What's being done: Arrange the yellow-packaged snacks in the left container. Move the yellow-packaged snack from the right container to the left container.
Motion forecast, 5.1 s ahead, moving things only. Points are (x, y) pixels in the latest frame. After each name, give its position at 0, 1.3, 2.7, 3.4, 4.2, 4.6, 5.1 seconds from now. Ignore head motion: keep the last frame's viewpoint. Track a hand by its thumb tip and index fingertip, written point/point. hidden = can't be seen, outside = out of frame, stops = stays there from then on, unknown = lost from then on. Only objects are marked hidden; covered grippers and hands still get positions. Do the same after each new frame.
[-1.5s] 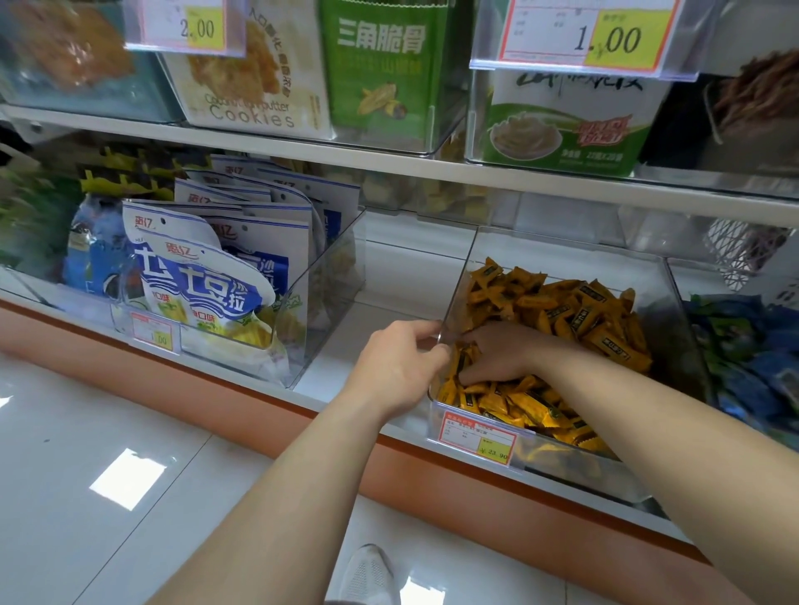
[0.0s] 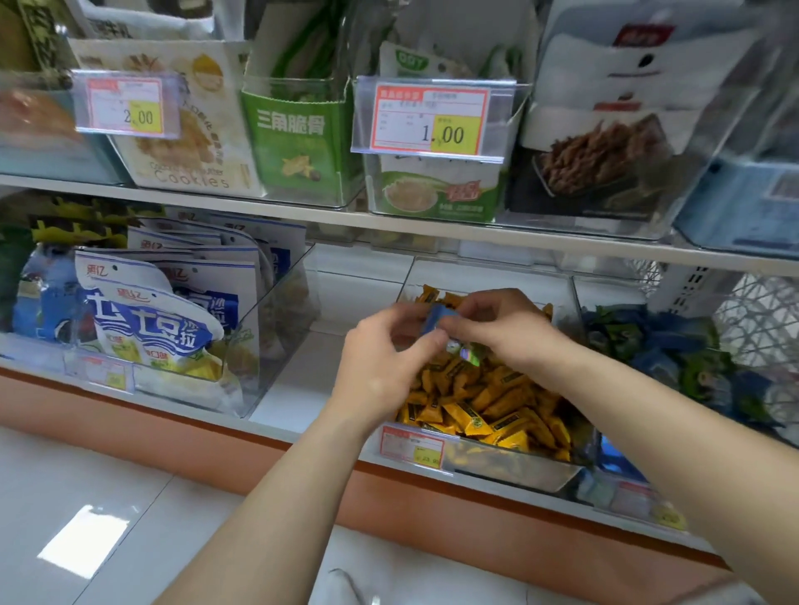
left hand: (442, 334)/(439, 313) (386, 354)/(380, 328) (436, 334)/(434, 312) (719, 509)/(687, 407) (651, 413)/(646, 393) (650, 410)/(644, 386) (652, 410)/(647, 385)
right hand: (434, 318)/(448, 329) (458, 392)/(477, 354) (497, 327)/(491, 312) (702, 467)/(673, 415) (701, 460)/(676, 419) (682, 475)/(665, 421) (691, 455)/(676, 431)

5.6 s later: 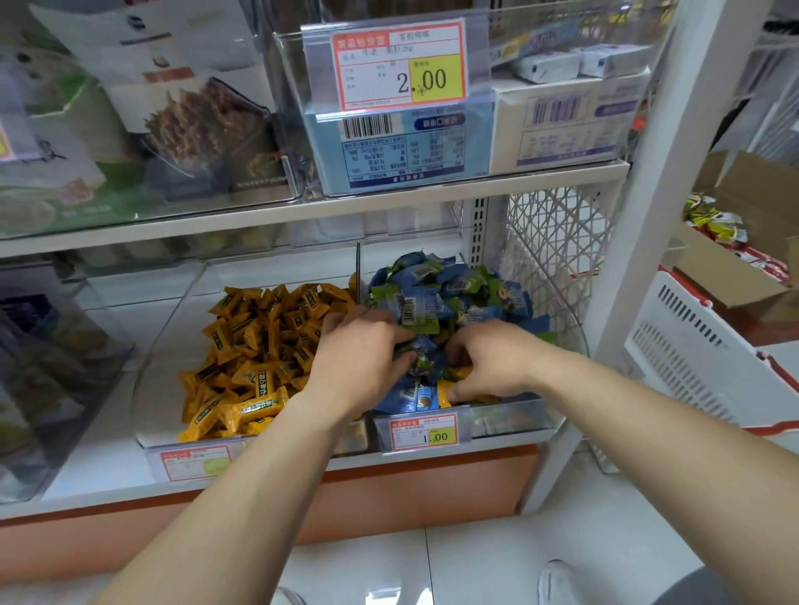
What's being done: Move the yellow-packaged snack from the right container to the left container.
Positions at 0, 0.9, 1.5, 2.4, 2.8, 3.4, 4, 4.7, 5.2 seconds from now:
handful of yellow snack packets: (452, 382) (503, 293) (508, 323) (510, 309) (477, 312) (272, 302) hidden hidden hidden
yellow snack packet: hidden hidden hidden (462, 331) (438, 321) (253, 306) hidden hidden hidden
left hand: (417, 347)/(416, 325) (472, 360)/(478, 353) (495, 389)/(482, 362) (429, 320)/(461, 318) (453, 321)/(436, 312) (279, 298)/(268, 294) (389, 375)/(390, 362) (433, 433)/(426, 402) (429, 421)/(424, 400)
right hand: (443, 397)/(450, 360) (490, 287)/(500, 298) (496, 320)/(508, 330) (498, 295)/(494, 309) (470, 295)/(458, 297) (280, 269)/(277, 277) (427, 346)/(422, 352) (427, 409)/(440, 422) (439, 442)/(428, 410)

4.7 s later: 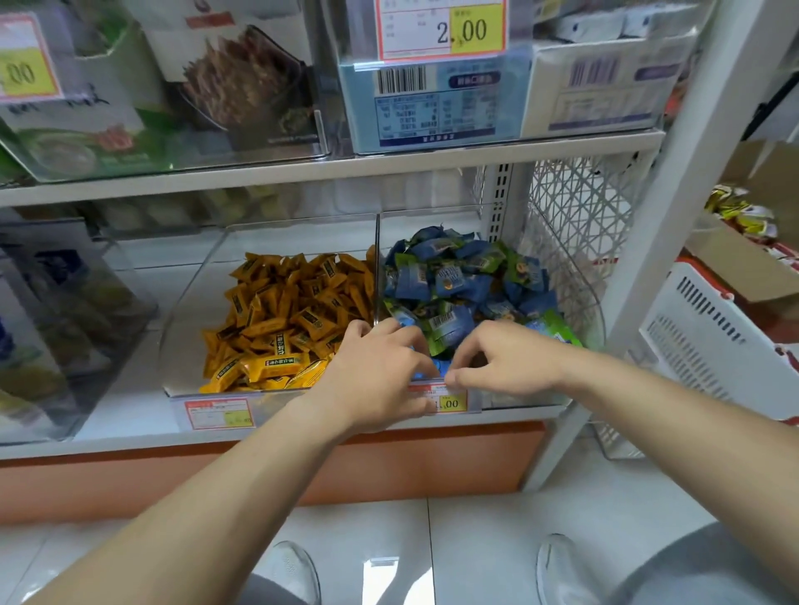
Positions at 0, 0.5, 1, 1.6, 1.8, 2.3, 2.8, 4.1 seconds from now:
yellow snack packet: hidden hidden (488, 360) (593, 345) (601, 353) (590, 360) (593, 360) (567, 343)
left hand: (445, 399)/(439, 371) (442, 388)/(437, 369) (445, 381)/(438, 365) (509, 376)/(517, 364) (540, 405)/(514, 383) (526, 403)/(500, 375) (530, 411)/(514, 376) (545, 315)/(547, 304)
right hand: (440, 376)/(452, 390) (450, 409)/(441, 379) (465, 383)/(460, 372) (585, 339)/(572, 321) (590, 348)/(578, 332) (576, 350)/(568, 335) (578, 353)/(571, 337) (546, 306)/(538, 320)

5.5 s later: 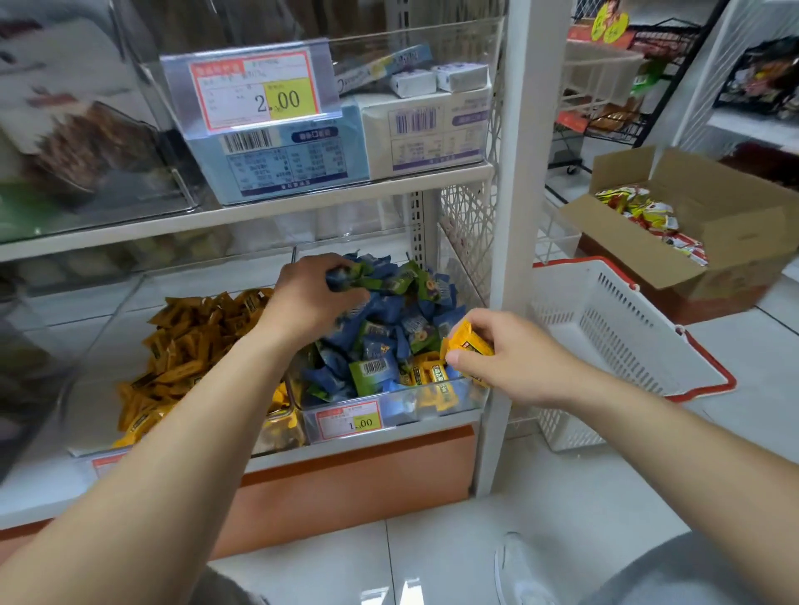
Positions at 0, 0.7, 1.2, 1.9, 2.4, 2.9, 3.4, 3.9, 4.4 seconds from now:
yellow snack packet: (468, 346) (495, 354) (500, 358) (494, 361) (487, 348) (433, 313) (365, 316) hidden hidden
handful of yellow snack packets: (432, 378) (432, 378) (435, 369) (438, 358) (431, 351) (392, 350) (308, 307) (183, 337) hidden
left hand: (367, 289)/(353, 264) (431, 347)/(443, 349) (443, 376)/(428, 348) (440, 376)/(435, 341) (444, 359)/(434, 333) (408, 359)/(400, 339) (322, 297)/(321, 287) (213, 343)/(192, 302) (368, 364)/(371, 336)
right hand: (442, 352)/(455, 350) (471, 358)/(487, 358) (476, 360)/(488, 359) (467, 365)/(477, 363) (460, 349)/(461, 340) (416, 311)/(400, 290) (348, 285)/(351, 280) (217, 332)/(227, 283) (411, 321)/(400, 316)

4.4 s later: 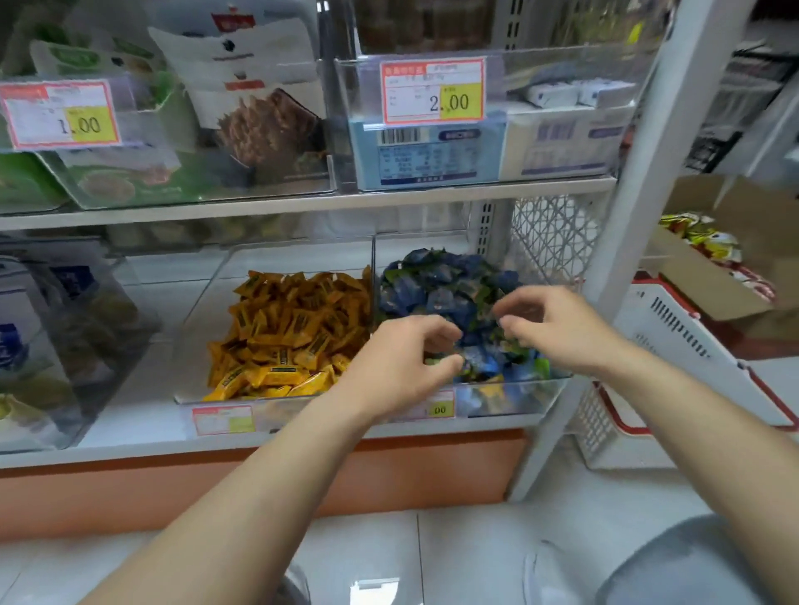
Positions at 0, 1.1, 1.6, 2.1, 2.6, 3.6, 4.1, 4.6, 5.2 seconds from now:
yellow snack packet: hidden (486, 356) (442, 321) (423, 334) (422, 333) (394, 297) hidden hidden hidden
left hand: (461, 355)/(462, 329) (484, 372)/(473, 337) (450, 323)/(443, 305) (431, 339)/(428, 328) (427, 339)/(424, 331) (417, 300)/(417, 302) (377, 304)/(364, 278) (476, 414)/(480, 366) (470, 411)/(462, 370)
right hand: (498, 319)/(487, 314) (488, 360)/(477, 343) (472, 367)/(458, 353) (470, 355)/(461, 355) (462, 379)/(467, 368) (412, 325)/(408, 306) (486, 371)/(497, 387) (489, 379)/(485, 383) (486, 381)/(489, 388)

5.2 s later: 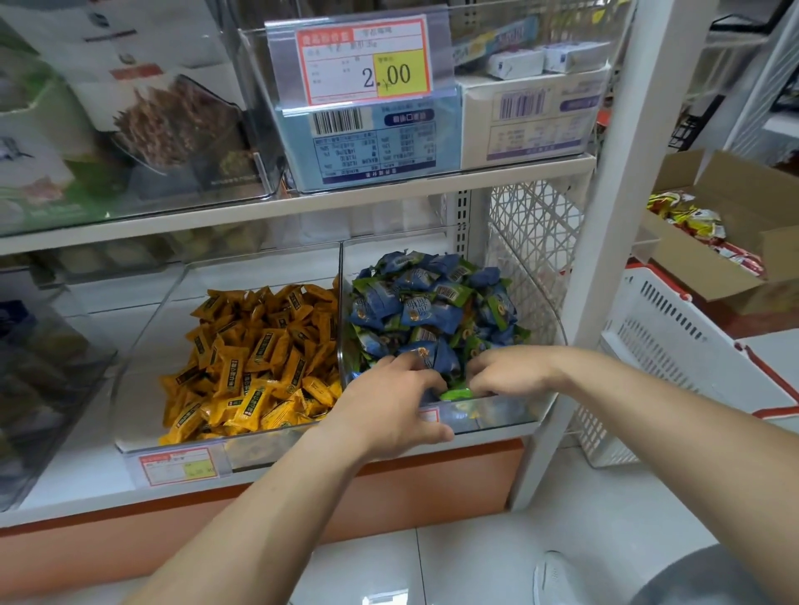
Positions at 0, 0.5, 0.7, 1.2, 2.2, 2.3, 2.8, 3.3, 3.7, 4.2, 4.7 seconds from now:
yellow snack packet: hidden (471, 359) (528, 344) (591, 352) (570, 377) (572, 375) (571, 367) (558, 354) (483, 323) hidden hidden
yellow snack packet: hidden hidden hidden (525, 400) (525, 400) (525, 400) (518, 388) (499, 321) (455, 331) hidden hidden
left hand: (456, 429)/(445, 382) (462, 405)/(447, 364) (479, 397)/(466, 357) (521, 437)/(512, 384) (543, 419)/(512, 382) (544, 424)/(513, 380) (548, 410)/(527, 394) (506, 325)/(496, 321) (493, 331)/(486, 306) (319, 327)/(300, 294) (450, 399)/(446, 367)
right hand: (471, 393)/(476, 400) (471, 338)/(458, 344) (515, 318)/(512, 334) (571, 353)/(586, 365) (556, 383)/(568, 389) (558, 380)/(572, 386) (561, 369)/(575, 379) (554, 342)/(548, 345) (482, 339)/(475, 323) (477, 330)/(472, 323) (458, 394)/(467, 374)

